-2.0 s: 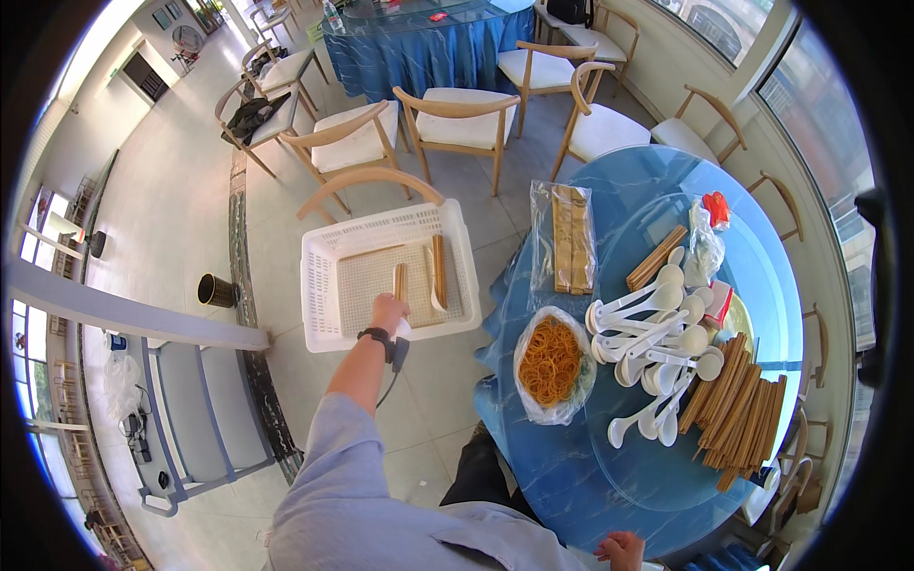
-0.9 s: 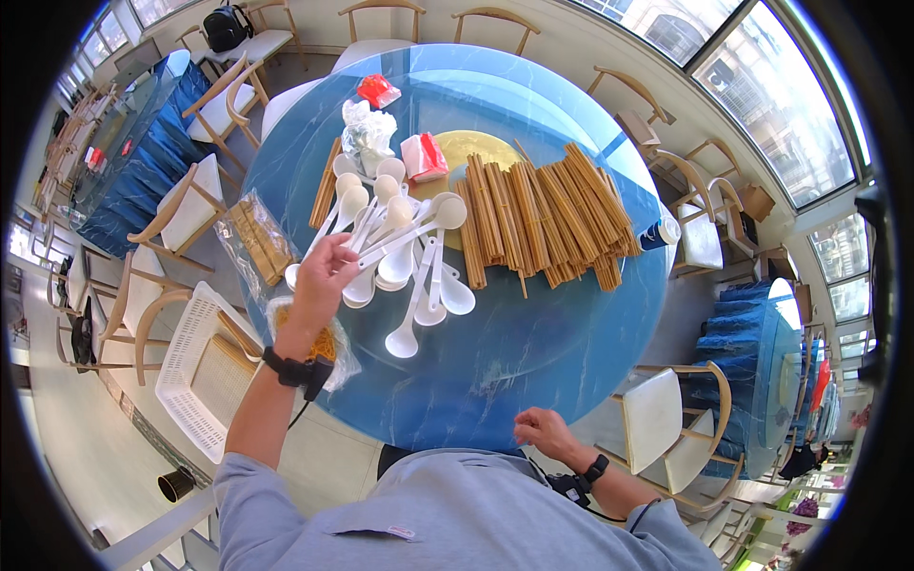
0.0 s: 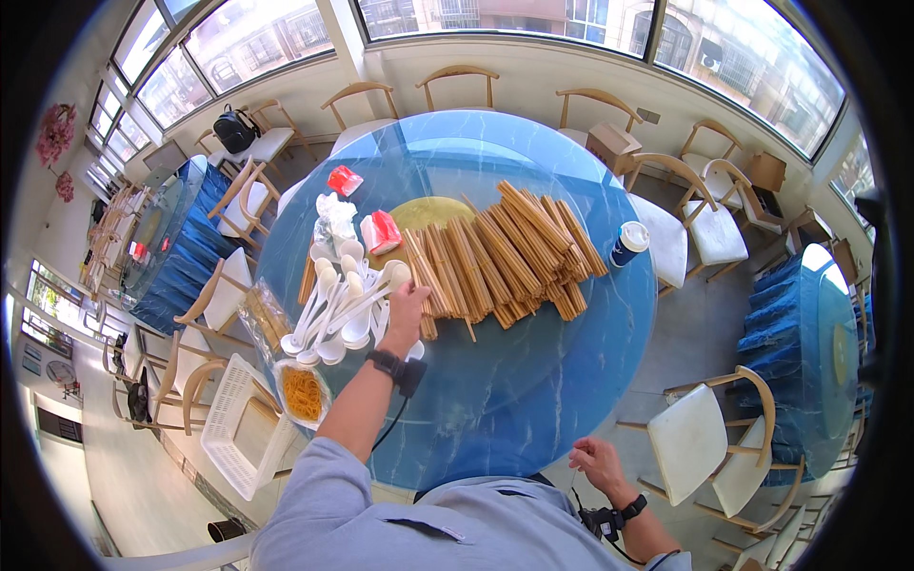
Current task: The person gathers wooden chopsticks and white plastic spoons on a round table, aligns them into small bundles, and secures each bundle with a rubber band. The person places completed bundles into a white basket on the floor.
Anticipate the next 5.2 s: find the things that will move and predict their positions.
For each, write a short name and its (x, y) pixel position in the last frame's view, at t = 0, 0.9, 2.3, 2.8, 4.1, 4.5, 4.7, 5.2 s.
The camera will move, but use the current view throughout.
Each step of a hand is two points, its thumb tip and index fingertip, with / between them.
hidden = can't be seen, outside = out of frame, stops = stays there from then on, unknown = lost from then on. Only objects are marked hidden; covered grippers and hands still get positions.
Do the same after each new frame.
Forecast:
bundle of wooden chopsticks: (420, 297) (359, 408) (411, 409) (443, 422) (495, 411) (456, 465) (452, 472) (429, 430)
white plastic spoon: (375, 359) (375, 359) (375, 359) (375, 359) (375, 359) (375, 359) (376, 363) (366, 425)
left hand: (425, 287)/(428, 279) (403, 506)/(394, 488) (394, 335)/(382, 316) (408, 347)/(410, 356) (340, 376)/(346, 388) (363, 375)/(361, 384) (367, 387)/(369, 385) (355, 459)/(362, 444)
right hand: (573, 451)/(573, 449) (327, 437)/(332, 401) (419, 439)/(434, 427) (452, 444)/(462, 434) (470, 446)/(478, 439) (471, 423)/(472, 435) (483, 412)/(474, 434) (424, 413)/(422, 408)

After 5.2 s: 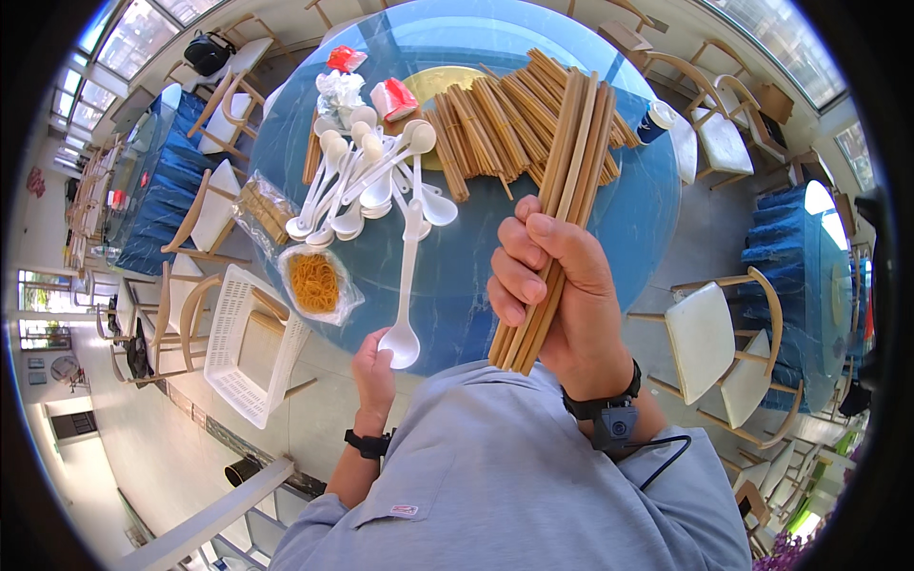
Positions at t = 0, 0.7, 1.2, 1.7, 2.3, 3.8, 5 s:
bundle of wooden chopsticks: (557, 228) (528, 221) (522, 224) (485, 299) (495, 294) (482, 252) (534, 263)
white plastic spoon: (406, 293) (503, 231) (503, 225) (465, 309) (511, 350) (454, 261) (505, 268)
yellow rubber band: hidden hidden hidden hidden hidden (427, 289) (463, 289)
left hand: (385, 348)/(390, 330) (486, 303)/(469, 268) (476, 285)/(457, 251) (497, 293)/(480, 254) (471, 280)/(475, 245) (398, 285)/(406, 301) (442, 272)/(441, 281)
right hand: (539, 214)/(527, 215) (493, 226)/(488, 233) (481, 267)/(485, 261) (462, 340)/(465, 316) (469, 313)/(477, 304) (445, 281)/(450, 272) (473, 293)/(480, 281)

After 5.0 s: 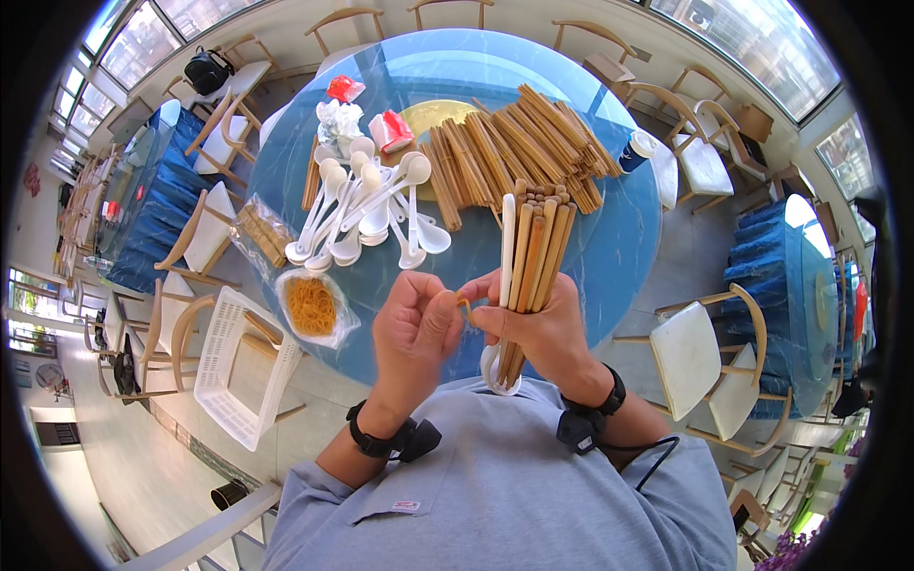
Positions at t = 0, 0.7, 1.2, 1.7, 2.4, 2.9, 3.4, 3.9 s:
bundle of wooden chopsticks: (528, 283) (564, 269) (542, 272) (505, 317) (522, 309) (510, 322) (452, 295) (446, 270)
white plastic spoon: (506, 285) (540, 265) (518, 277) (517, 298) (515, 320) (502, 335) (448, 307) (445, 268)
yellow rubber band: (466, 307) (463, 293) (462, 304) (479, 288) (512, 296) (492, 312) (433, 284) (449, 272)
left hand: (448, 292)/(445, 300) (399, 271)/(420, 287) (472, 320)/(439, 291) (514, 346)/(473, 255) (504, 304)/(434, 250) (410, 254)/(459, 228) (431, 242)/(423, 239) (487, 293)/(487, 280)
right hand: (475, 311)/(480, 300) (499, 289)/(518, 272) (497, 298)/(504, 285) (506, 345)/(501, 330) (506, 339)/(507, 328) (509, 354)/(503, 342) (486, 354)/(482, 333) (473, 335)/(465, 313)

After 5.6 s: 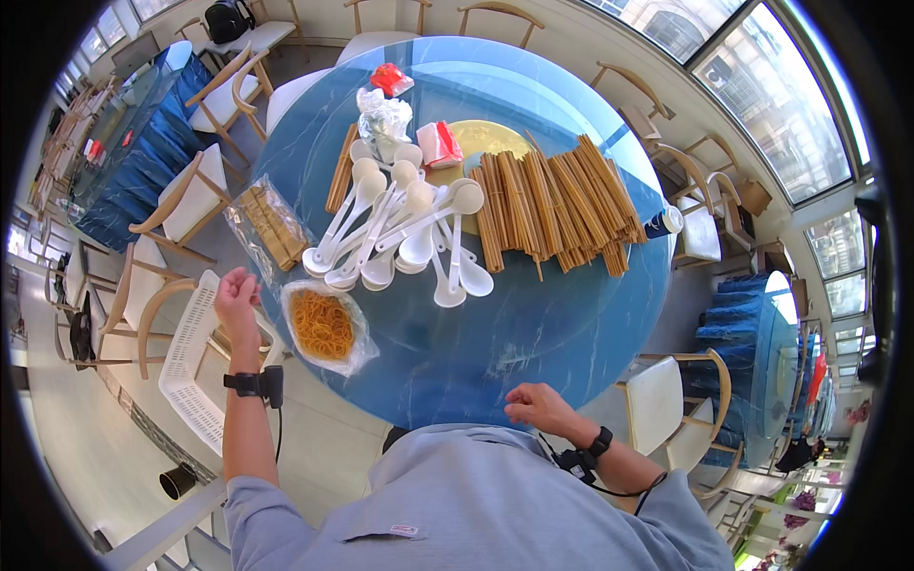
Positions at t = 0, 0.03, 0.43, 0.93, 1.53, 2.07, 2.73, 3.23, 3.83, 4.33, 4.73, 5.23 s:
bundle of wooden chopsticks: (486, 226) (486, 226) (480, 224) (508, 243) (575, 379) (579, 447) (611, 372) (609, 419) (600, 358) (576, 366) (562, 380) (529, 318)
yellow rubber band: hidden hidden hidden (498, 246) hidden hidden (587, 368) (598, 388) (556, 354) hidden hidden hidden
left hand: (249, 278)/(244, 271) (271, 271)/(267, 263) (479, 251)/(468, 237) (503, 271)/(501, 262) (530, 431)/(532, 417) (519, 453)/(542, 413) (535, 415)/(528, 366) (611, 474)/(631, 425) (481, 332)/(498, 335) (552, 402)/(543, 377) (545, 416)/(532, 404) (549, 361)/(536, 338)
right hand: (512, 411)/(512, 403) (514, 410)/(514, 403) (568, 422)/(564, 419) (572, 394)/(568, 390) (535, 392)/(545, 379) (511, 474)/(530, 436) (657, 351)/(648, 345) (599, 354)/(566, 376) (617, 352)/(610, 336) (561, 355)/(563, 354) (561, 340)/(566, 341) (518, 387)/(508, 356)

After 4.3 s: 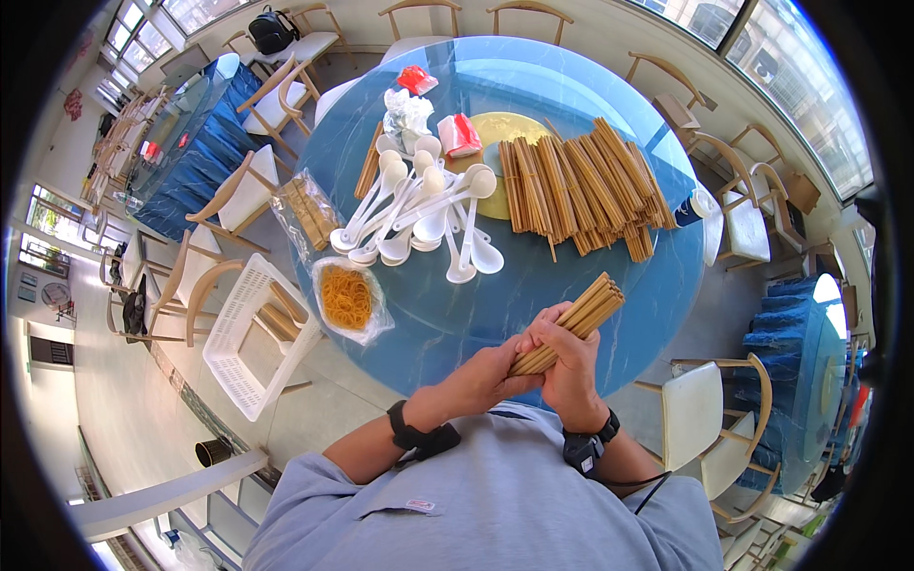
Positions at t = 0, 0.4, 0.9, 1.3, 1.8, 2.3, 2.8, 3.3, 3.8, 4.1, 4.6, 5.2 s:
bundle of wooden chopsticks: (557, 334) (548, 350) (513, 284) (496, 295) (479, 315) (485, 309) (493, 339) (505, 347) (547, 353) (551, 356) (538, 340) (495, 350)
white plastic spoon: (453, 251) (453, 251) (453, 251) (453, 251) (453, 251) (453, 251) (453, 251) (453, 251) (457, 253) (450, 261) (427, 325) (447, 350)
left hand: (539, 376)/(535, 350) (534, 391)/(526, 380) (540, 332)/(531, 311) (513, 278)/(498, 263) (477, 248)/(462, 243) (485, 262)/(465, 250) (484, 261)/(472, 253) (441, 250)/(453, 263) (453, 271)/(443, 276) (442, 286)/(441, 289) (386, 332)/(386, 326) (440, 301)/(438, 319)
right hand: (542, 321)/(547, 322) (551, 310)/(559, 313) (503, 355)/(503, 327) (492, 365)/(496, 369) (487, 374)/(494, 380) (489, 375)/(496, 380) (490, 367)/(495, 371) (509, 374)/(519, 374) (548, 387)/(554, 385) (550, 390)/(556, 387) (545, 379)/(553, 369) (535, 357)/(539, 347)

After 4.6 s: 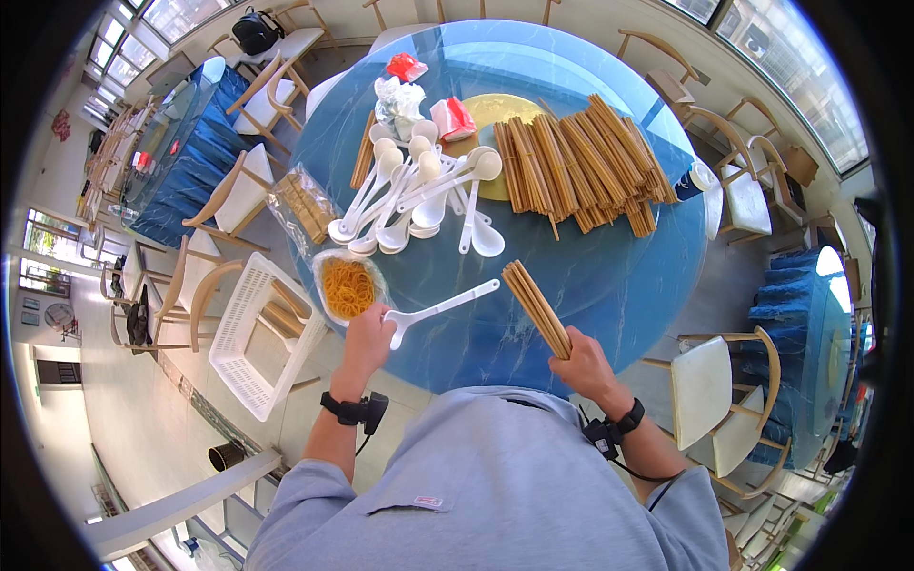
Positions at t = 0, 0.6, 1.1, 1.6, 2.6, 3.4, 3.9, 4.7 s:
bundle of wooden chopsticks: (546, 320) (503, 332) (534, 308) (529, 271) (558, 253) (601, 253) (588, 258) (651, 243)
white plastic spoon: (433, 310) (456, 333) (521, 287) (547, 237) (580, 232) (608, 228) (603, 231) (689, 221)
yellow rubber band: hidden hidden hidden hidden hidden (529, 286) (519, 285) (549, 303)
left hand: (391, 321)/(391, 315) (444, 285)/(444, 304) (473, 228)/(496, 260) (555, 296)/(547, 269) (508, 236)/(522, 223) (515, 280)/(513, 277) (483, 264)/(476, 262) (566, 348)/(557, 262)
right hand: (555, 359)/(562, 349) (544, 337)/(548, 326) (536, 334)/(544, 323) (507, 324)/(508, 310) (521, 275)/(533, 259) (551, 279)/(559, 273) (548, 286)/(556, 280) (612, 241)/(614, 239)

